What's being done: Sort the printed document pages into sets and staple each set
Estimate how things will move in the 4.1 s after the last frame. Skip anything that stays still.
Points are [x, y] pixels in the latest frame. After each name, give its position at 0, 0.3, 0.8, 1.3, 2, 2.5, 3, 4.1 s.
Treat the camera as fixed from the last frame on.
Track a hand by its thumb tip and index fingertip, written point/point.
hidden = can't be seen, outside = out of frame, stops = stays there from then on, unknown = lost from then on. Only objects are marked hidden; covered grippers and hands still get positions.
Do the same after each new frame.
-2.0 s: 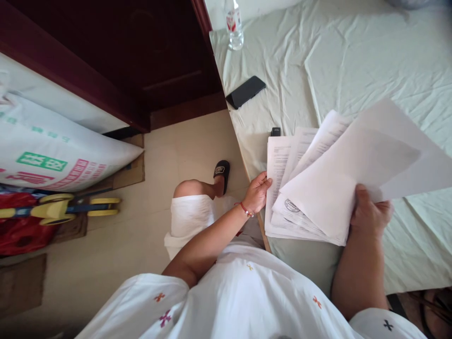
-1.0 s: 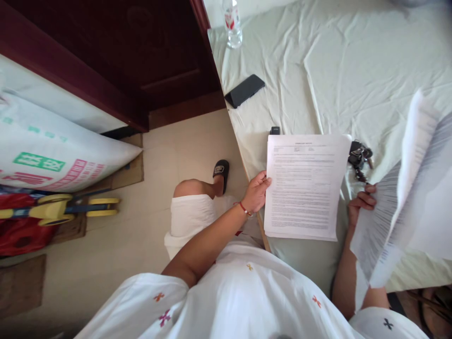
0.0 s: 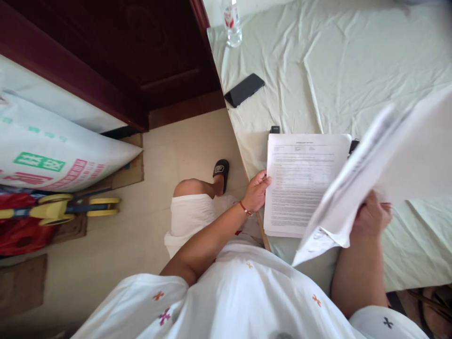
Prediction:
stack of printed pages: [299, 183] [286, 188] [285, 189] [285, 189] [285, 187] [306, 184] [298, 184] [282, 188]
loose sheaf of pages with blank top sheet: [374, 169] [343, 170] [340, 170] [338, 169] [357, 163] [409, 216] [385, 166] [327, 174]
right hand: [361, 186]/[370, 184] [343, 184]/[346, 181] [340, 184]/[339, 183] [339, 183]/[337, 185] [360, 185]/[363, 183] [384, 191]/[384, 199] [356, 189]/[361, 192] [331, 187]/[333, 183]

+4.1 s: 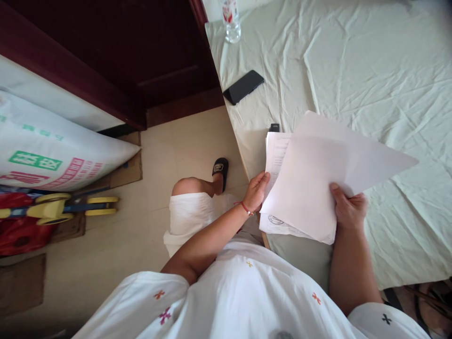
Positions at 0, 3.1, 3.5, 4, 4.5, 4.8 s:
stack of printed pages: [281, 186] [300, 187] [300, 186] [324, 187] [300, 174] [295, 192]
left hand: [273, 173]/[279, 175] [269, 175]/[274, 177] [264, 173]/[271, 171] [272, 177]/[280, 163] [267, 172]/[270, 177] [266, 179]/[270, 177]
right hand: [330, 185]/[332, 181] [330, 182]/[341, 170] [317, 191]/[318, 185] unknown

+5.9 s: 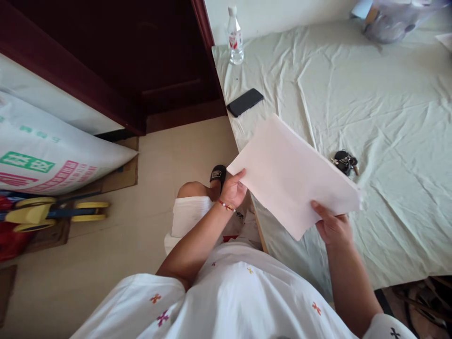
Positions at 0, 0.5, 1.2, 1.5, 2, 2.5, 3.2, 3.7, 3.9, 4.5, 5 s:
stack of printed pages: [288, 175] [303, 189] [290, 203] [291, 210] [295, 215] [280, 197] [287, 198] [315, 165] [339, 166] [313, 170] [291, 209]
left hand: [248, 169]/[245, 163] [258, 173]/[256, 159] [258, 191]/[256, 201] [265, 194]/[263, 204] [264, 197]/[263, 196] [264, 196]/[263, 185] [266, 194]/[267, 190] [270, 183]/[271, 183] [278, 186]/[275, 179] [276, 197]/[275, 194] [272, 178]/[275, 181]
right hand: [312, 201]/[320, 190] [326, 202]/[328, 198] [336, 201]/[343, 193] [320, 185]/[321, 166] [310, 182]/[308, 189] [307, 186]/[301, 182] [311, 192]/[307, 191] [317, 190]/[320, 177] [331, 186]/[340, 170] [321, 193]/[320, 184] [321, 189]/[326, 175]

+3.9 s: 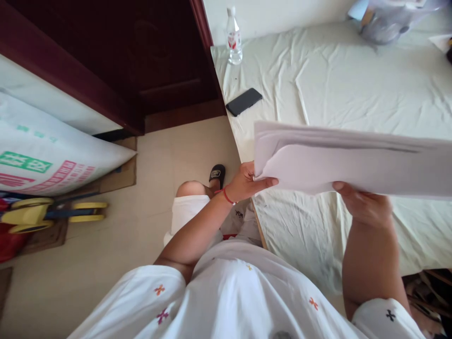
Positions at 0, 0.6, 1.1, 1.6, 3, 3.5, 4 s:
stack of printed pages: [335, 163] [311, 168] [290, 206] [293, 210] [291, 209] [301, 202] [296, 203]
left hand: [277, 183]/[274, 177] [275, 194]/[274, 192] [271, 176]/[274, 179] [272, 177]/[277, 182] [264, 166]/[267, 167] [266, 170]/[268, 174] [262, 167]/[267, 172]
right hand: [328, 183]/[336, 167] [318, 190]/[318, 182] [319, 186]/[323, 173] [308, 170]/[300, 162] [318, 166]/[315, 173] unknown

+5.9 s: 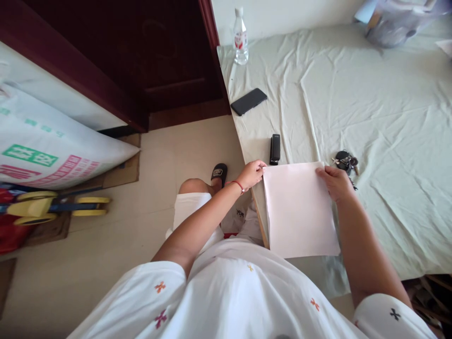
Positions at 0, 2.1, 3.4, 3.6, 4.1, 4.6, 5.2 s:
stack of printed pages: [299, 209] hidden [298, 218] stops
left hand: [264, 171]/[267, 170] [264, 161]/[275, 152] [271, 240]/[275, 201] [271, 240]/[274, 201] [272, 236]/[277, 203] [273, 236]/[275, 202] [267, 249]/[275, 202]

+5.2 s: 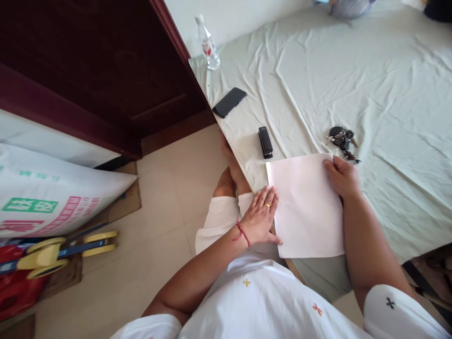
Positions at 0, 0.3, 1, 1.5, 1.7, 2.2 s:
left hand: [281, 246]/[279, 195] [280, 247]/[279, 195] [287, 251]/[286, 211] stops
right hand: [323, 161]/[330, 171] [322, 164]/[325, 164] [320, 161]/[322, 161] [329, 182]/[332, 180] [326, 181]/[329, 179] [332, 180]/[334, 184]

